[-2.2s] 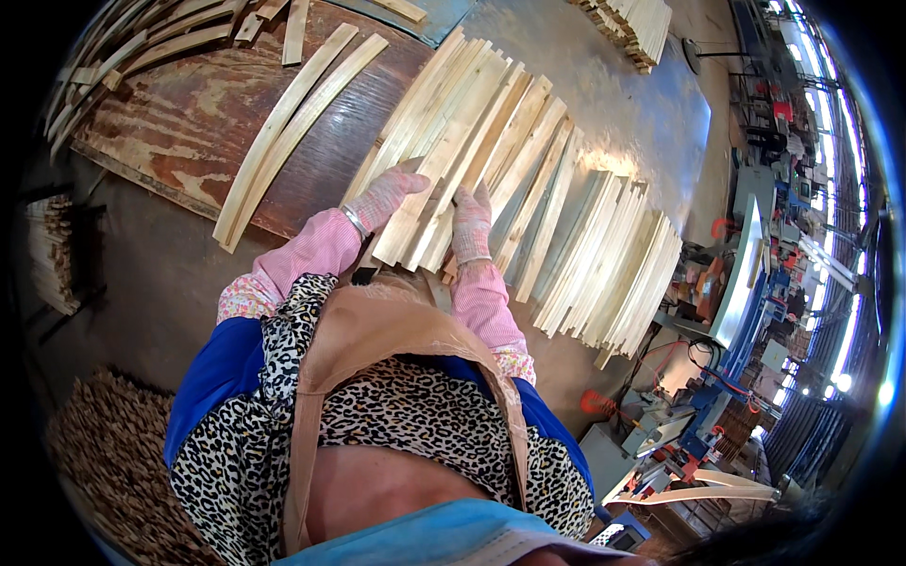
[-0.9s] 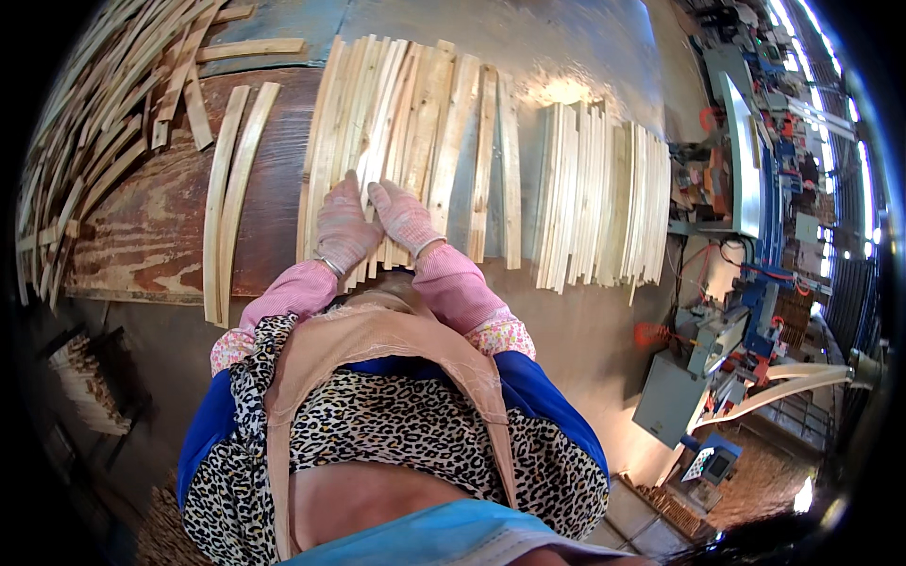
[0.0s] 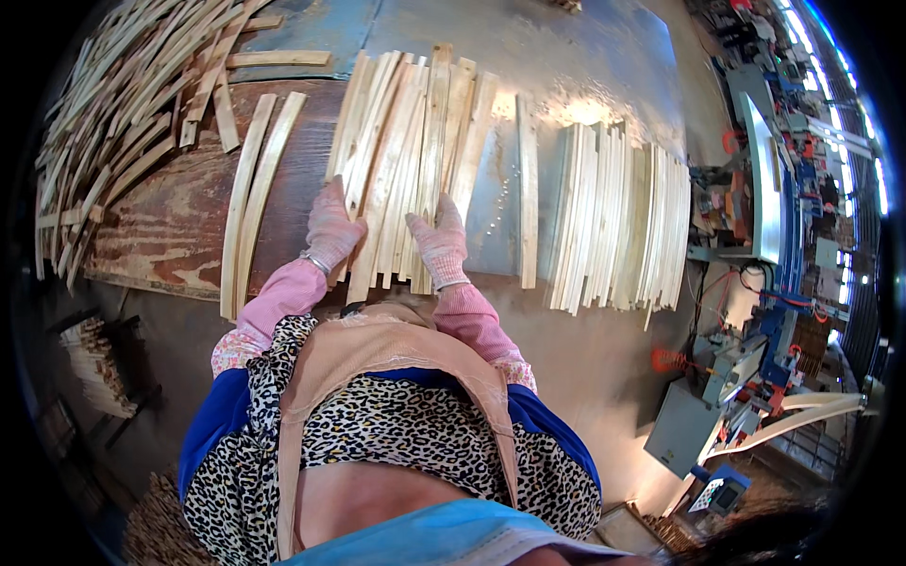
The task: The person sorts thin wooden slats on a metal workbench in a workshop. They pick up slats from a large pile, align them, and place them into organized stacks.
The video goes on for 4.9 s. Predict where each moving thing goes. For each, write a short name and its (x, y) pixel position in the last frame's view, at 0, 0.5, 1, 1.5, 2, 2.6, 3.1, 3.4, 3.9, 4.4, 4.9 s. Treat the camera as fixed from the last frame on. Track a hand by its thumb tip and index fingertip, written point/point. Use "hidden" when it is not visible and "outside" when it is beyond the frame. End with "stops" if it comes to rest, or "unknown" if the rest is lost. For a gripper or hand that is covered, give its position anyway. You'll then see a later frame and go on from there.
tan wooden slat: (436, 149) (435, 155) (364, 163) (339, 146) (301, 157) (208, 256) hidden hidden hidden hidden hidden
long curved pale slat: (239, 201) (239, 201) (239, 201) (239, 201) (239, 201) (239, 201) (239, 201) (239, 201) (239, 201) (227, 201) (318, 164)
long curved pale slat: (259, 198) (259, 198) (259, 198) (259, 198) (259, 198) (259, 198) (259, 198) (259, 198) (259, 198) (232, 203) (328, 164)
left hand: (361, 219)/(333, 178) (364, 216)/(336, 175) (357, 240)/(340, 219) (346, 226)/(333, 210) (327, 229)/(310, 215) (276, 296)/(260, 297) (204, 516)/(209, 518) (155, 474)/(158, 476) (257, 286)/(224, 255) (214, 280)/(234, 260) (254, 237)/(266, 230)
right hand: (413, 218)/(446, 197) (431, 219)/(441, 208) (479, 210)/(508, 190) (522, 217)/(507, 215) (503, 199)/(519, 188) (423, 174)/(425, 152) (409, 179)/(413, 150) (329, 242)/(333, 211) (316, 266)/(322, 240) (251, 245)/(265, 225) (300, 196)/(329, 186)

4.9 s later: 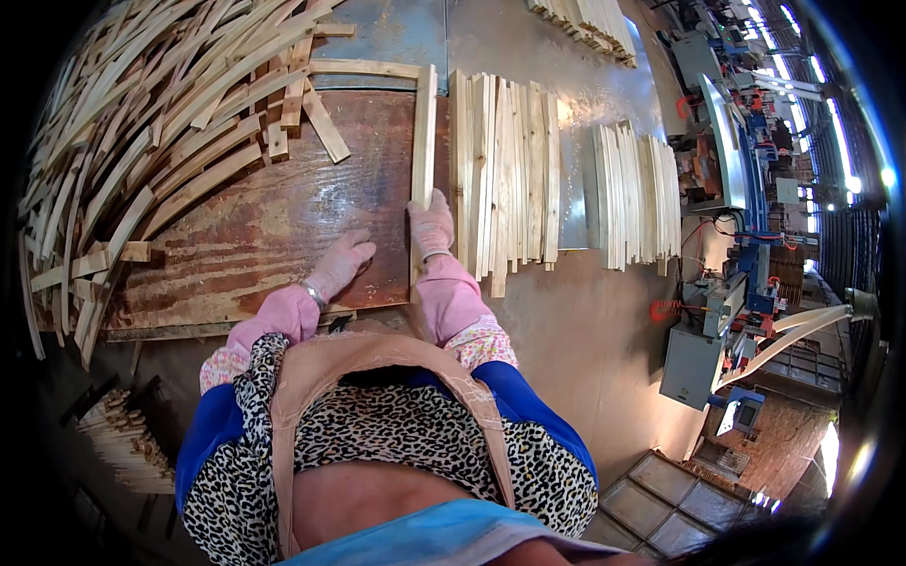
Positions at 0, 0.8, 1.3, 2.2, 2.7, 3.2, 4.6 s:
long curved pale slat: (419, 173) (418, 175) (440, 184) (448, 181) stops
long curved pale slat: (428, 173) (427, 175) (448, 184) (457, 181) stops
smooth pale wooden slat: hidden hidden (499, 190) (490, 179) (504, 181) (535, 180) (517, 177)
left hand: (371, 248)/(372, 241) (414, 184)/(403, 177) (430, 196)/(422, 176) (455, 220)/(462, 196) stops
right hand: (412, 204)/(432, 193) (410, 223)/(430, 196) (504, 221)/(507, 211) (492, 184)/(494, 178) (514, 187)/(508, 177) (552, 185)/(523, 183) (536, 211)/(551, 197)

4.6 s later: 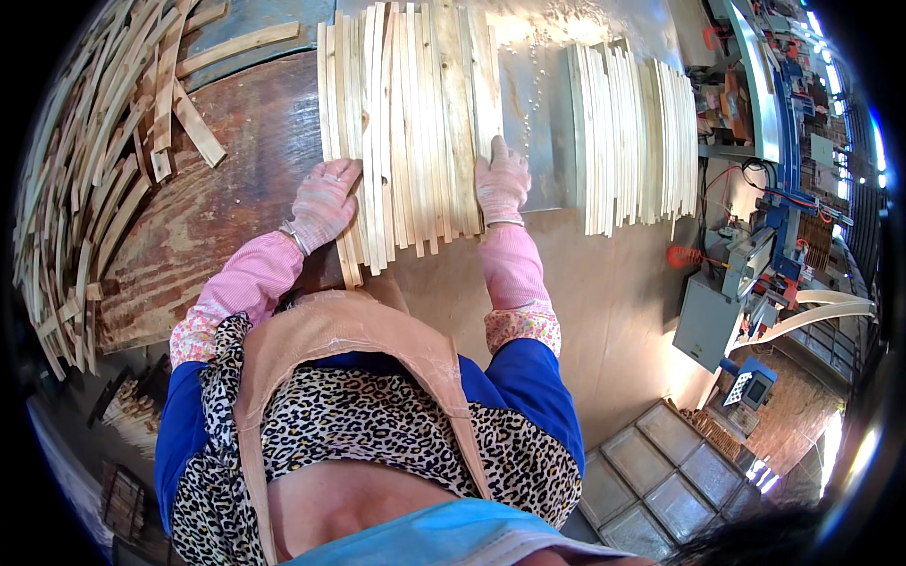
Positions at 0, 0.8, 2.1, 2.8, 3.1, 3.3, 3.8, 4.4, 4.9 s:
knotty wooden slat: (487, 113) (486, 132) (471, 107) (465, 106) (456, 109) (452, 99) hidden hidden hidden
knotty tan wooden slat: hidden hidden hidden hidden hidden hidden (174, 125) (264, 141) (294, 149)
curved pale wooden slat: hidden hidden hidden hidden hidden hidden (150, 152) (150, 152) (172, 148)
left hand: (349, 197)/(355, 162) (352, 197)/(357, 160) (354, 193)/(362, 163) (355, 197)/(363, 164) (358, 197)/(365, 166) (352, 199)/(358, 171) (211, 133)/(189, 115) (214, 193)/(206, 172) (200, 172)/(188, 157)
right hand: (477, 161)/(501, 140) (505, 145)/(477, 142) (447, 162)/(482, 135) (458, 154)/(485, 141) (447, 163)/(478, 144) (449, 160)/(485, 136) (284, 195)/(286, 162) (260, 153)/(263, 143) (297, 146)/(288, 156)

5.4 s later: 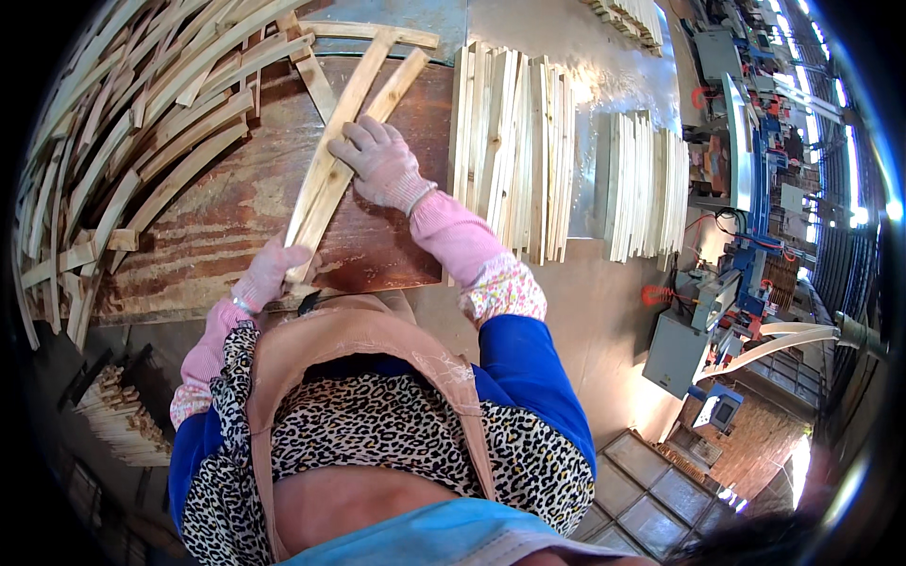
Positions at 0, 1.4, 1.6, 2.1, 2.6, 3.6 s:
knotty tan wooden slat: (357, 153) (511, 137) (513, 140) hidden hidden hidden
curved pale wooden slat: (333, 141) (399, 147) (425, 152) (451, 151) (460, 140) hidden
flat light wooden slat: (311, 78) (311, 78) (311, 78) (303, 63) (399, 154) (427, 114)
left hand: (306, 244)/(315, 243) (388, 250)/(364, 205) (412, 260)/(386, 210) (345, 93)/(306, 74) (369, 136)/(358, 112) (301, 60)/(287, 54)
right hand: (356, 168)/(336, 139) (496, 162)/(533, 144) (482, 157)/(510, 139) (442, 178)/(469, 148) (389, 153)/(400, 138) (414, 175)/(448, 157)

